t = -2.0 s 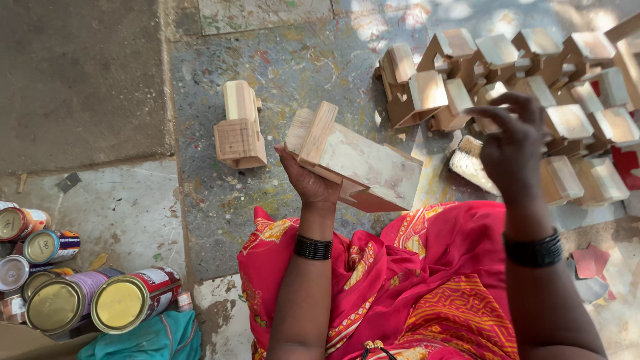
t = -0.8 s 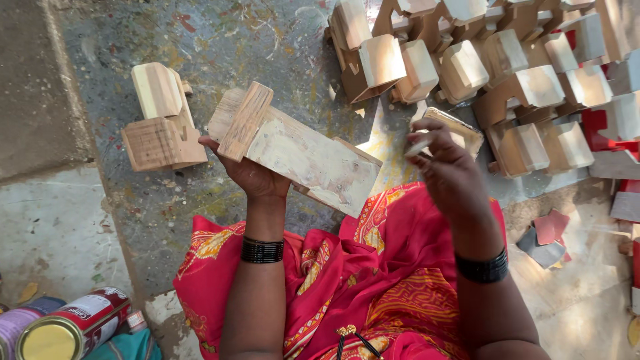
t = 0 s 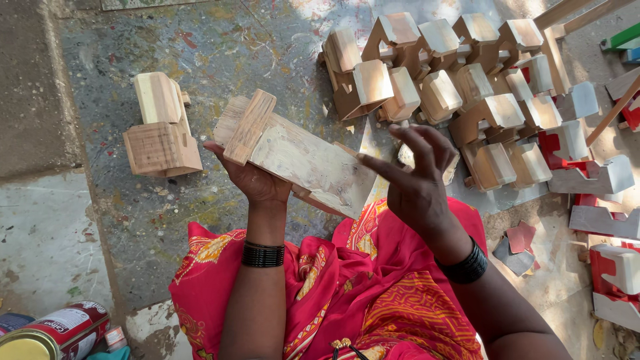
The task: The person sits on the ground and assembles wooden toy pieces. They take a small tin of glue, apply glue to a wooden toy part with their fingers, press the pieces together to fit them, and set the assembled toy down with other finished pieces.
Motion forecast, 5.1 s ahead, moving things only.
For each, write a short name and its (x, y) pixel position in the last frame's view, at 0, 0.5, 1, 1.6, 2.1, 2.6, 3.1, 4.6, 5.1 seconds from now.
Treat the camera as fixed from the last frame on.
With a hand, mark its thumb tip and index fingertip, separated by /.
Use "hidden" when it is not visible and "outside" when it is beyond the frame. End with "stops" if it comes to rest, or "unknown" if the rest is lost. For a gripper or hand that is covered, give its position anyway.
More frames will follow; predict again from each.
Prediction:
wooden toy truck: (296, 157) (299, 156) (299, 154) (299, 153) (295, 150) (297, 152) (295, 173) (322, 164) (316, 158)
left hand: (206, 147)/(242, 111) (207, 146)/(239, 110) (206, 145)/(239, 108) (208, 144)/(238, 109) (206, 145)/(234, 107) (204, 142)/(234, 105) (209, 157)/(240, 123) (240, 136)/(283, 110) (252, 134)/(295, 110)
right hand: (402, 171)/(368, 160) (412, 161)/(384, 163) (400, 166)/(374, 162) (390, 155)/(371, 154) (405, 169)/(359, 150) (438, 155)/(409, 120) (399, 140)/(404, 135) (438, 157)/(443, 145) (349, 182)/(315, 159)

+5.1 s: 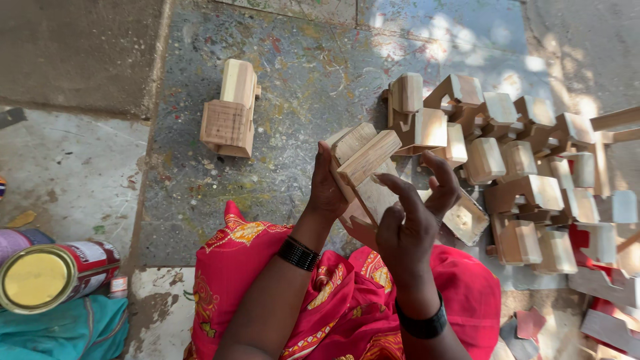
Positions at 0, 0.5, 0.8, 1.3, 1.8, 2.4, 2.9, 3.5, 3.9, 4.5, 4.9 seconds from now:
wooden toy truck: (366, 182) (369, 178) (375, 184) (367, 180) (368, 178) (366, 176) (367, 177) (363, 172) (362, 177) (356, 185) (327, 186)
left hand: (317, 142)/(360, 133) (319, 140)/(355, 129) (325, 143)/(355, 129) (313, 138)/(358, 126) (312, 137)/(356, 126) (307, 134)/(350, 120) (305, 135)/(349, 119) (304, 134)/(348, 120) (303, 135)/(344, 120) (287, 141)/(324, 123) (286, 152)/(324, 140)
right hand: (401, 211)/(380, 179) (401, 207)/(379, 186) (411, 213)/(415, 174) (397, 212)/(371, 179) (403, 201)/(380, 156) (405, 193)/(369, 153) (420, 175)/(392, 142) (387, 202)/(355, 153) (410, 182)/(369, 143) (487, 205)/(485, 169) (466, 237)/(460, 213)

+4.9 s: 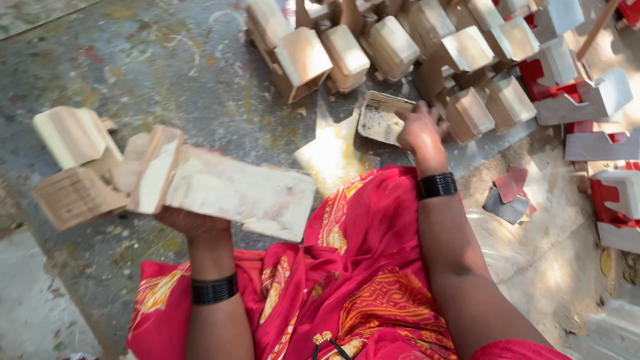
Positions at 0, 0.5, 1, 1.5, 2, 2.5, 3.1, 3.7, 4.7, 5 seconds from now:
wooden toy truck: (220, 186) (234, 181) (240, 167) (223, 174) (221, 173) (216, 177) (221, 166) (237, 162) (201, 186) (205, 187)
left hand: (145, 184)/(182, 143) (148, 185)/(178, 142) (171, 175)/(186, 134) (167, 179)/(191, 133) (164, 175)/(190, 132) (170, 175)/(187, 136) (166, 150)/(184, 122) (158, 140)/(186, 125) (198, 167)/(178, 141) (208, 169)/(184, 145)
right hand: (410, 134)/(395, 112) (399, 123)/(393, 113) (352, 175)/(344, 153) (260, 236)/(207, 213) (243, 226)/(197, 200) (238, 233)/(209, 203) (263, 221)/(220, 193) (259, 174)/(228, 144) (251, 196)/(224, 157) (234, 216)/(224, 149)

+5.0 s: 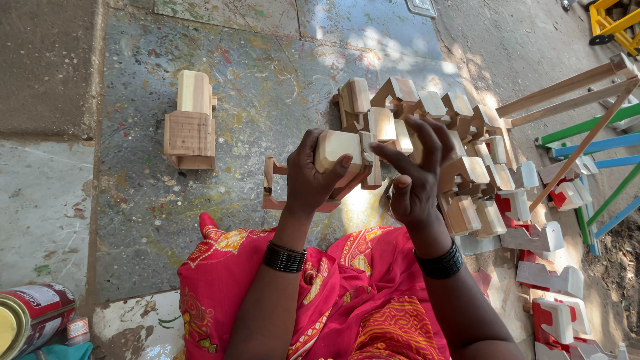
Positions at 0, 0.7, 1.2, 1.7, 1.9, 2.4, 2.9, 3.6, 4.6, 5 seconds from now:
wooden toy truck: (332, 169) (333, 170) (331, 171) (332, 172) (331, 172) (332, 173) (332, 173) (323, 176) (344, 179) (342, 187)
left hand: (351, 157)/(331, 137) (353, 156)/(334, 139) (352, 157)/(334, 140) (348, 153)/(334, 140) (348, 150)/(333, 139) (350, 152)/(336, 141) (348, 150)/(334, 140) (325, 134)/(315, 138) (339, 167)/(334, 156) (314, 159)/(340, 155)
right hand: (400, 178)/(376, 147) (395, 189)/(376, 148) (427, 153)/(368, 148) (393, 200)/(372, 160) (379, 211)/(365, 169) (426, 177)/(385, 148) (373, 211)/(363, 170) (490, 178)/(452, 158) (398, 198)/(401, 202) (465, 190)/(444, 193)

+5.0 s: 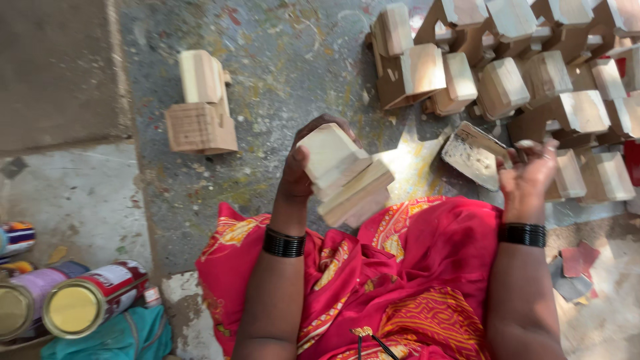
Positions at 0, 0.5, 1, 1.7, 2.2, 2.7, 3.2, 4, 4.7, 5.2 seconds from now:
wooden toy truck: (342, 175) (311, 217) (305, 197) (302, 180) (290, 205) (289, 203) (284, 207) (271, 206) (269, 204) (265, 203)
left hand: (296, 149)/(343, 130) (213, 152)/(283, 179) (203, 136)/(270, 146) (236, 132)/(268, 125) (180, 162)/(256, 173) (180, 158)/(260, 165) (174, 163)/(248, 177) (176, 171)/(255, 182) (168, 170)/(244, 179) (168, 167)/(244, 174)
right hand: (566, 135)/(529, 141) (537, 142)/(533, 143) (580, 147)/(544, 150) (586, 159)/(545, 161) (540, 149)/(501, 167) (540, 162)/(481, 198) (484, 204)/(415, 222) (298, 279)/(281, 237) (302, 269)/(286, 244) (282, 266)/(282, 229)

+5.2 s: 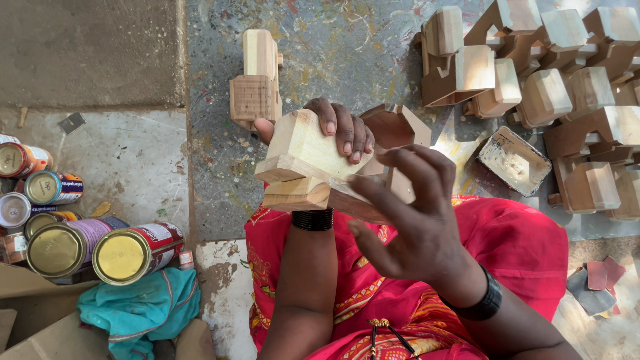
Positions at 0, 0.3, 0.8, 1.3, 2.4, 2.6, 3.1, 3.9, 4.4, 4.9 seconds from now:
wooden toy truck: (338, 165) (340, 164) (340, 163) (341, 163) (339, 163) (345, 164) (349, 167) (370, 139) (359, 139) (358, 138)
left hand: (253, 121)/(325, 134) (245, 118)/(319, 129) (244, 122)/(319, 131) (247, 122)/(322, 130) (242, 122)/(317, 130) (252, 126)/(329, 130) (253, 127)/(335, 132) (437, 143)/(416, 118) (425, 140)/(399, 126) (422, 143)/(401, 126)
right hand: (354, 221)/(361, 186) (402, 221)/(412, 199) (379, 222)/(385, 197) (363, 225)/(385, 202) (364, 220)/(375, 185) (369, 225)/(377, 193) (384, 220)/(396, 197) (522, 193)/(511, 169) (496, 183)/(490, 166) (504, 159)/(501, 148)

